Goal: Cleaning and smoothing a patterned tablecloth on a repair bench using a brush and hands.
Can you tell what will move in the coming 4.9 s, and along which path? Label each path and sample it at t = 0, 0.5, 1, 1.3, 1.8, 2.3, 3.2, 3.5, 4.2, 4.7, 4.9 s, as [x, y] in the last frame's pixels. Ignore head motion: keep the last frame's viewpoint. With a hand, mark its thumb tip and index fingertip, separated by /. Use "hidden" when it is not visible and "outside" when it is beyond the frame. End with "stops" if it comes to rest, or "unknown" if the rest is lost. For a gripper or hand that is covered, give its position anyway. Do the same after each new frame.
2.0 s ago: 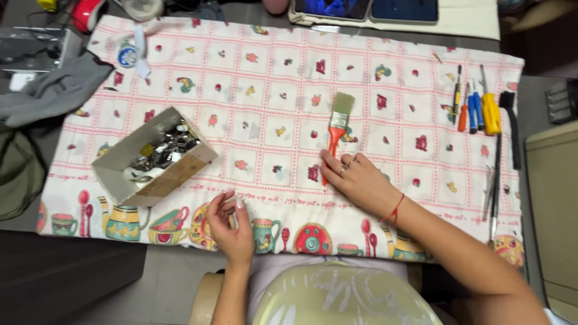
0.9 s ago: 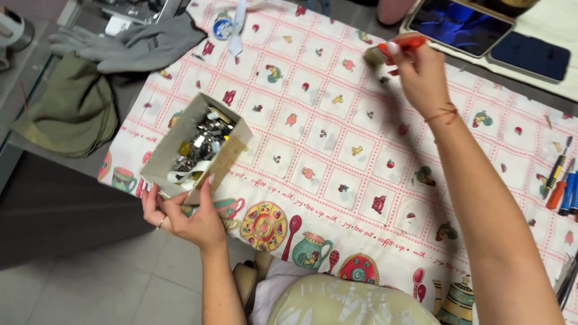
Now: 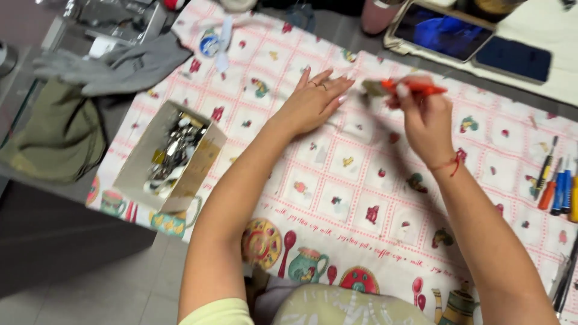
orange-handled paintbrush: [400, 88] [373, 79] [307, 168] [308, 151] [347, 134] [282, 245] [289, 234] [387, 119] [345, 179] [444, 77] [402, 117]
left hand: [343, 97]/[352, 83] [347, 70]/[351, 56] [347, 62]/[350, 57] [345, 63]/[348, 60] [350, 62]/[350, 56] [350, 64]/[352, 56] [348, 58]/[347, 55] [347, 61]/[350, 56] [368, 71]/[378, 61] [382, 66]/[378, 62] [385, 65]/[380, 60]
right hand: [403, 86]/[400, 85] [372, 86]/[366, 75] [307, 169]/[298, 170] [304, 159]/[300, 151] [346, 140]/[339, 142] [271, 249]/[266, 253] [279, 237]/[274, 239] [394, 112]/[371, 118] [346, 184]/[340, 192] [451, 63]/[432, 79] [410, 103]/[395, 125]

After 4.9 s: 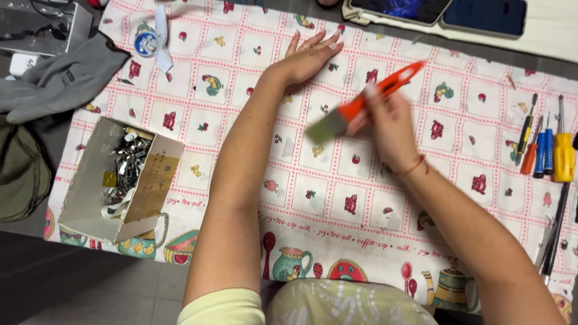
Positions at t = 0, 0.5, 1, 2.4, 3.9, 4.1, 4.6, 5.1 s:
orange-handled paintbrush: [363, 102] [399, 84] [326, 153] [395, 129] [345, 230] [439, 109] [352, 228] [361, 174]
left hand: [340, 43]/[337, 36] [337, 44]/[338, 40] [335, 45]/[337, 38] [355, 57]/[346, 40] [401, 59]/[401, 53] [395, 53]/[400, 52] [397, 49]/[399, 51] [391, 48]/[397, 51]
right hand: [369, 86]/[358, 110] [419, 70]/[405, 85] [334, 144]/[316, 165] [408, 118]/[381, 144] [348, 233]/[341, 234] [447, 106]/[437, 108] [375, 223]/[349, 245] [363, 175]/[352, 174]

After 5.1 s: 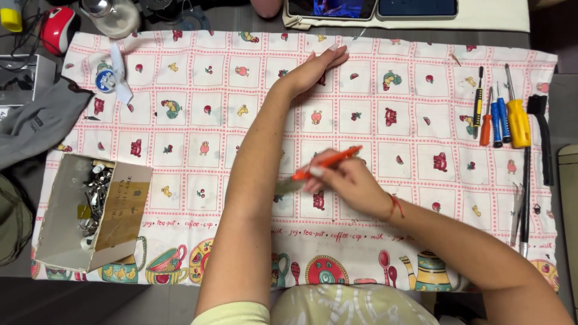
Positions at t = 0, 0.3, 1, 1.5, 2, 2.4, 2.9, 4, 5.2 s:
orange-handled paintbrush: [314, 168] [349, 94] [309, 168] [416, 61] [321, 223] [403, 91] [420, 86] [458, 81] [369, 147]
left hand: [332, 46]/[344, 48] [337, 50]/[348, 51] [338, 49]/[348, 51] [345, 57]/[357, 62] [350, 65]/[361, 63] [346, 69]/[359, 63] [355, 39]/[357, 32] [406, 58]/[416, 55] [405, 54]/[418, 56]
right hand: [315, 170]/[307, 170] [348, 92]/[339, 100] [309, 184]/[302, 179] [415, 55]/[412, 58] [327, 233]/[315, 230] [401, 87]/[385, 93] [421, 85]/[415, 84] [459, 74]/[446, 81] [371, 152]/[365, 145]

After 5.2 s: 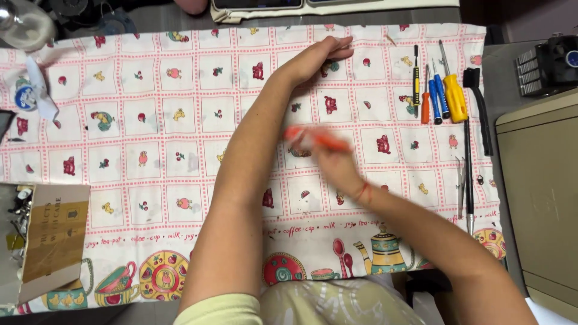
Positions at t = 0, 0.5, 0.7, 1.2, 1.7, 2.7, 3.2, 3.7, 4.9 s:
orange-handled paintbrush: [312, 137] [397, 84] [396, 102] [393, 124] [385, 146] [393, 62] [316, 204] [332, 148] [389, 130]
left hand: [334, 38]/[352, 39] [341, 44]/[359, 53] unknown
right hand: [314, 142]/[308, 136] [403, 77]/[390, 81] [406, 96]/[395, 99] [419, 123]/[403, 121] [418, 142]/[402, 139] [390, 59]/[389, 57] [316, 201]/[314, 216] [332, 163]/[320, 152] [394, 125]/[376, 138]

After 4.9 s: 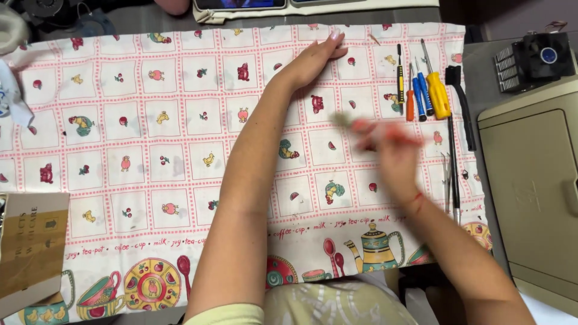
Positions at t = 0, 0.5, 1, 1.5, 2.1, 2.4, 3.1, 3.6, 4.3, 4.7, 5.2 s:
orange-handled paintbrush: [373, 130] [340, 148] [311, 162] [303, 168] [309, 220] [394, 111] [336, 189] [337, 188] [334, 184] [367, 150] [477, 191]
left hand: [337, 31]/[342, 36] [337, 32]/[344, 35] [334, 29]/[342, 35] [334, 30]/[342, 35] [335, 28]/[343, 36] [336, 30]/[345, 37] [337, 31]/[345, 36] [337, 31]/[345, 36] [349, 50]/[359, 58] [351, 58]/[361, 54] [385, 137]/[388, 107]
right hand: [378, 126]/[361, 139] [350, 148]/[334, 160] [316, 169]/[304, 179] [317, 180]/[289, 174] [315, 227]/[304, 236] [394, 109]/[384, 106] [343, 203]/[328, 199] [343, 194]/[329, 206] [340, 187]/[328, 189] [373, 151]/[363, 160] [506, 188]/[477, 190]

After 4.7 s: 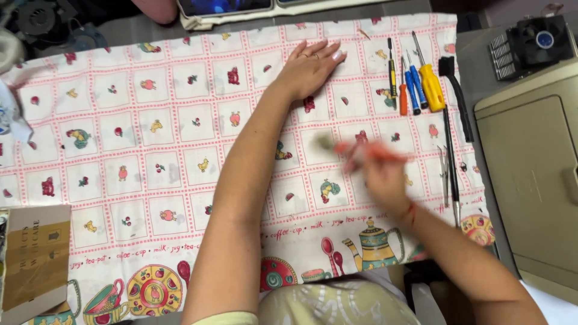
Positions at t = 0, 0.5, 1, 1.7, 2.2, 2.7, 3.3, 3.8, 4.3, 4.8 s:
orange-handled paintbrush: [357, 149] [471, 185] [526, 224] [443, 184] [428, 218] [422, 224] [439, 235] [378, 267] [451, 225] [406, 221]
left hand: [338, 57]/[348, 52] [376, 134]/[378, 103] [390, 165]/[393, 131] [394, 178]/[414, 120] [391, 133]/[406, 124] [399, 135]/[407, 122] [393, 133]/[406, 121] [403, 139]/[405, 121] [417, 222]/[439, 200] [422, 235]/[422, 225]
right hand: [362, 150]/[353, 159] [500, 181]/[472, 184] [569, 230]/[526, 222] [448, 181]/[434, 178] [429, 217]/[417, 214] [413, 216]/[405, 216] [444, 233]/[430, 233] [381, 267]/[363, 281] [437, 228]/[438, 213] [454, 193]/[428, 191]

